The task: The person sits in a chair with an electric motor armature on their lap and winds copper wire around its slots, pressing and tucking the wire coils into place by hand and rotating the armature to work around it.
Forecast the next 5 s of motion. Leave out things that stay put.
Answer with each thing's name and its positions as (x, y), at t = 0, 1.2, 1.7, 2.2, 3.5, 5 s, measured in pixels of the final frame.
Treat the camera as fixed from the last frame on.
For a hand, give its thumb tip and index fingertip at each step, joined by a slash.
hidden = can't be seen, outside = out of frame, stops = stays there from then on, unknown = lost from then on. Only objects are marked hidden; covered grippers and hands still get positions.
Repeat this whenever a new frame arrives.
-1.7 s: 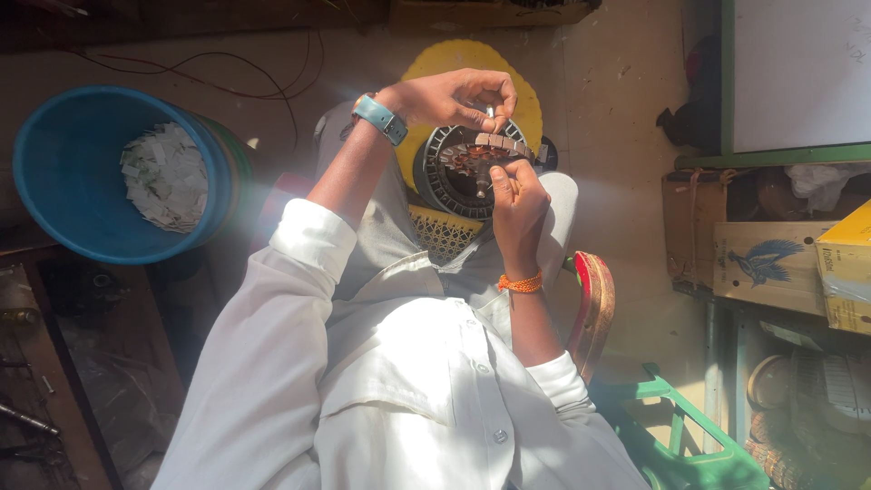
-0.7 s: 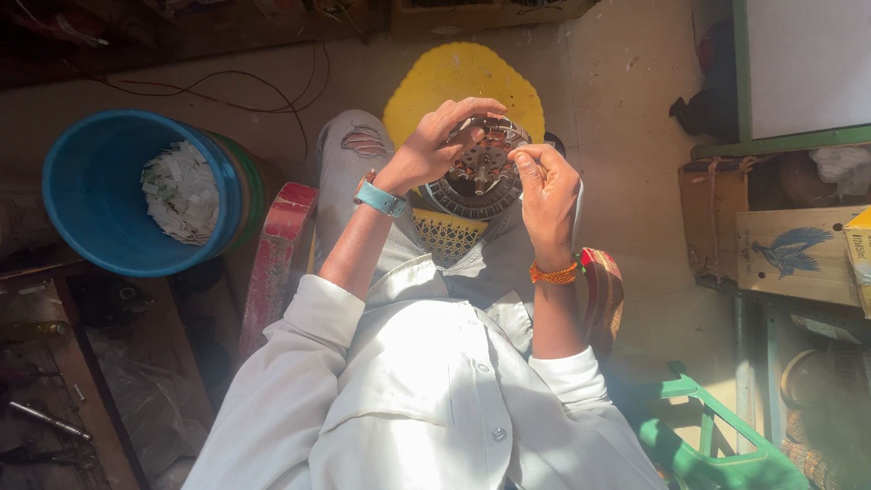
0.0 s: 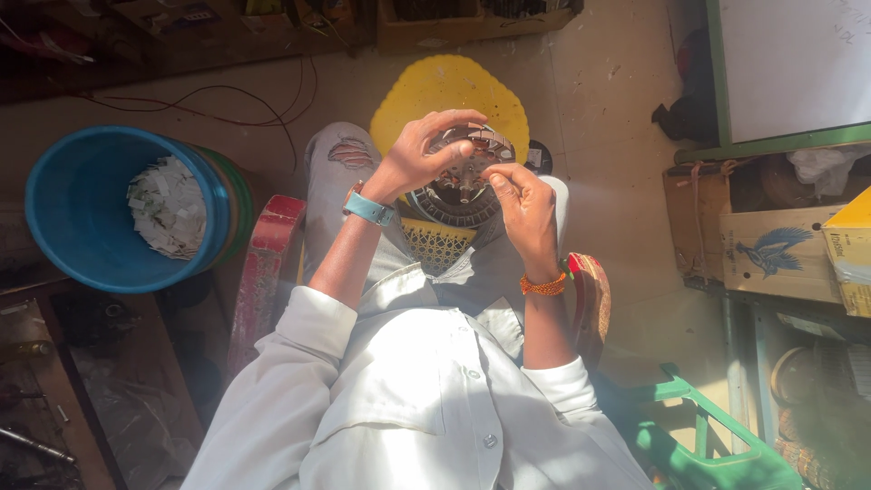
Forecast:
thin copper wire: (483, 176) (473, 115) (466, 144) (472, 157) (496, 126) (470, 145)
left hand: (474, 152)/(483, 121) (473, 117)/(476, 72) (468, 124)/(483, 78) (471, 129)/(482, 105) (482, 145)/(474, 125) (463, 115)/(482, 75)
right hand: (495, 177)/(490, 177) (477, 107)/(486, 96) (478, 144)/(482, 140) (480, 163)/(482, 164) (504, 121)/(512, 120) (477, 151)/(482, 152)

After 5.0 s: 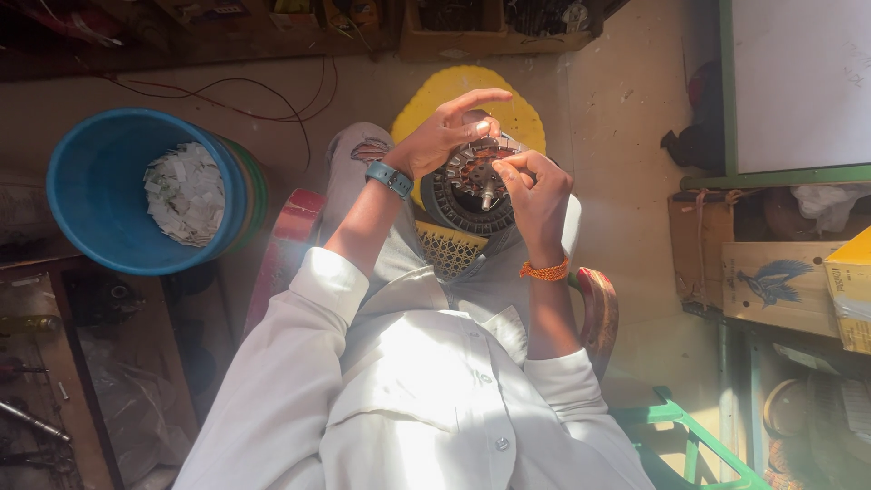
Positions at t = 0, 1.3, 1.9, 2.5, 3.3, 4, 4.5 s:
thin copper wire: (493, 159) (507, 173) (513, 137) (497, 125) (486, 166) (512, 162) (529, 148)
left hand: (491, 130)/(511, 93) (505, 165)/(505, 148) (502, 159)/(504, 142) (496, 128)/(503, 86) (489, 136)/(498, 97) (486, 136)/(495, 134) (502, 160)/(497, 140)
right hand: (499, 166)/(504, 167) (514, 177)/(516, 177) (522, 131)/(524, 131) (506, 115)/(516, 111) (490, 172)/(488, 173) (519, 164)/(519, 166) (541, 147)/(542, 148)

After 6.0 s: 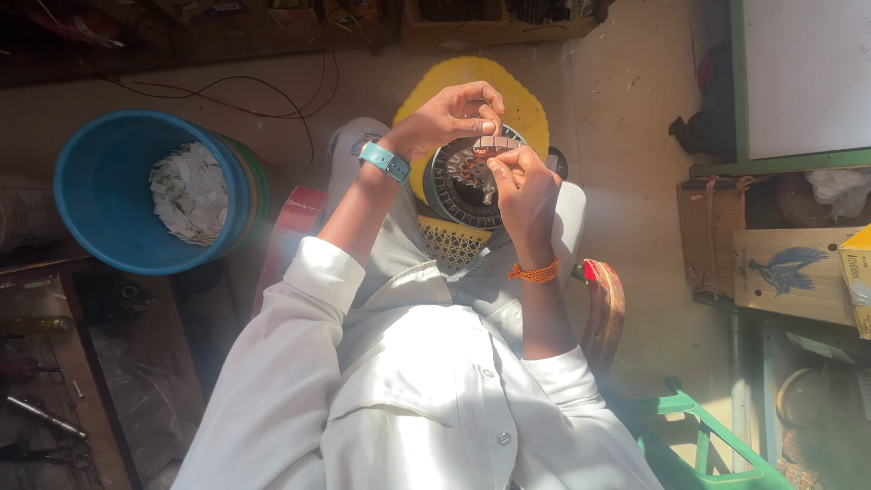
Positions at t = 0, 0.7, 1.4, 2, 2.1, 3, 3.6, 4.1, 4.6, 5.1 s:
thin copper wire: (489, 157) (526, 148) (528, 133) (494, 118) (494, 118) (511, 158) (494, 161) (522, 150) (509, 129) (512, 130)
left hand: (493, 131)/(496, 116) (495, 143)/(498, 129) (511, 147)/(508, 130) (490, 118)/(493, 77) (490, 121)/(496, 79) (497, 143)/(499, 121) (486, 147)/(499, 127) (503, 146)/(500, 126) stops
right hand: (494, 161)/(498, 163) (535, 148)/(540, 155) (543, 130)/(547, 136) (497, 112)/(508, 101) (499, 111)/(508, 104) (517, 160)/(521, 164) (502, 167)/(502, 169) (531, 154)/(533, 151) (516, 124)/(520, 118) (519, 133)/(522, 125)

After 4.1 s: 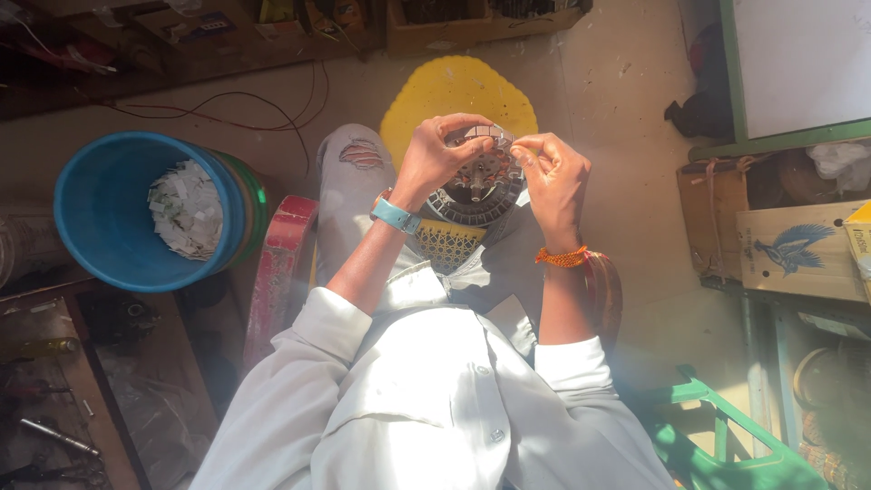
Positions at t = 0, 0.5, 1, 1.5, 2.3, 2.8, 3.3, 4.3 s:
thin copper wire: (509, 147) (496, 127) (500, 128) (478, 114) (476, 162) (508, 153) (507, 163) (494, 119)
left hand: (490, 144)/(486, 124) (490, 146)/(488, 126) (488, 148)/(486, 126) (477, 113)/(480, 77) (479, 137)/(484, 115) (481, 160)/(488, 125) (486, 149)/(489, 124) (490, 144)/(486, 127)
right hand: (518, 150)/(521, 147) (502, 121)/(505, 114) (507, 130)/(510, 121) (484, 103)/(496, 95) (484, 165)/(488, 171) (516, 153)/(519, 160) (514, 163)/(517, 168) (502, 114)/(508, 109)

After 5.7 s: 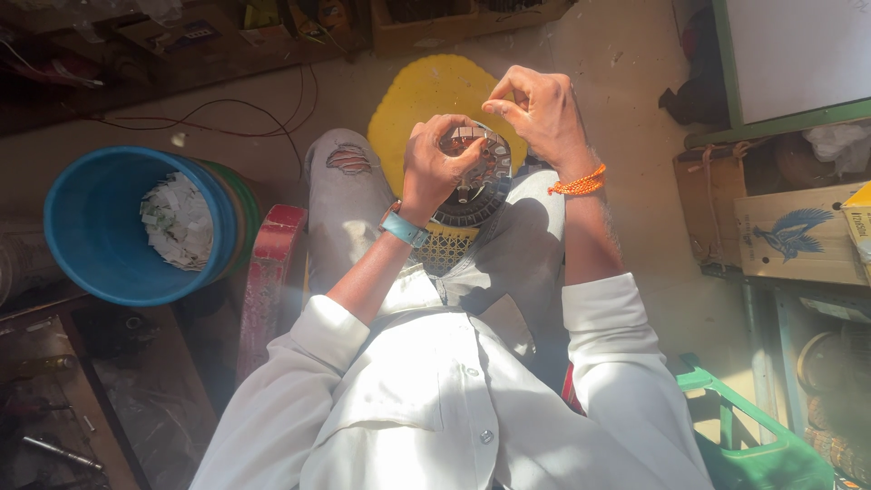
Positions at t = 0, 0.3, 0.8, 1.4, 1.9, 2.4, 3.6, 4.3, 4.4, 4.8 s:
thin copper wire: (480, 110) (492, 109) (494, 127) (493, 103) (463, 106) (471, 108) (471, 157) (465, 159) (463, 158) (493, 144)
left hand: (482, 147)/(470, 129) (484, 146)/(471, 130) (484, 147)/(471, 130) (486, 145)/(472, 129) (446, 96)/(469, 108) (467, 116)/(474, 70) (461, 137)/(471, 111) (462, 138)/(472, 114) (464, 142)/(474, 115) (473, 139)/(477, 117)
right hand: (488, 104)/(503, 102) (503, 105)/(517, 104) (502, 125)/(517, 122) (501, 97)/(517, 98) (466, 100)/(483, 94) (476, 99)/(491, 97) (488, 170)/(480, 154) (480, 167)/(473, 156) (477, 166)/(470, 157) (505, 147)/(505, 150)

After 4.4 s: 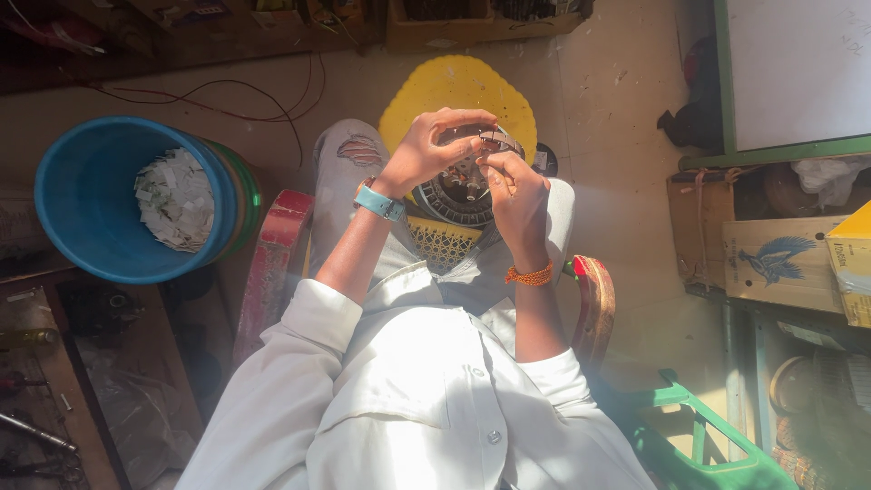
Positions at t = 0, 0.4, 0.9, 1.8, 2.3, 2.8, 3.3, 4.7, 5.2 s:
thin copper wire: (478, 161) (509, 149) (513, 127) (487, 112) (477, 142) (466, 160) (506, 170) (514, 129) (503, 123)
left hand: (481, 144)/(492, 118) (489, 142)/(495, 121) (493, 139)/(499, 123) (484, 109)/(482, 81) (477, 131)/(485, 92) (474, 135)/(474, 114) (488, 137)/(493, 111) (495, 145)/(490, 125) (496, 147)/(489, 126)
right hand: (491, 169)/(485, 160) (521, 153)/(520, 156) (527, 124)/(533, 123) (488, 100)/(499, 94) (481, 147)/(487, 149) (470, 165)/(476, 170) (513, 172)/(517, 177) (520, 125)/(527, 128) (506, 122)/(517, 120)

